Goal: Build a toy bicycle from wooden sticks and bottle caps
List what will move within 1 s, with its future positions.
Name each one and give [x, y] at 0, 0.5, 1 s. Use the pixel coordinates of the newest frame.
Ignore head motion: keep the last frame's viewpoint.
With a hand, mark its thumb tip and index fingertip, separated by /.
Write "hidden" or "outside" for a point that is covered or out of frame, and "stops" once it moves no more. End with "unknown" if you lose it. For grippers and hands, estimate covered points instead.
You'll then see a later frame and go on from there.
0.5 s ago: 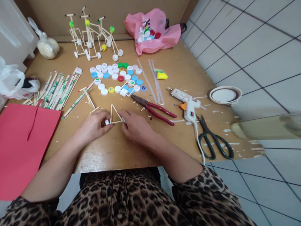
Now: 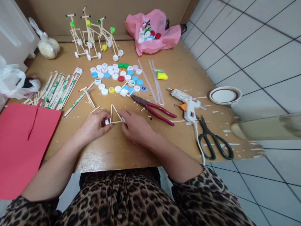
left hand: [111, 124]/[110, 121] [117, 121]/[115, 115] [119, 121]/[119, 119]
right hand: [123, 123]/[116, 113] [124, 123]/[121, 120] [123, 122]/[121, 122]

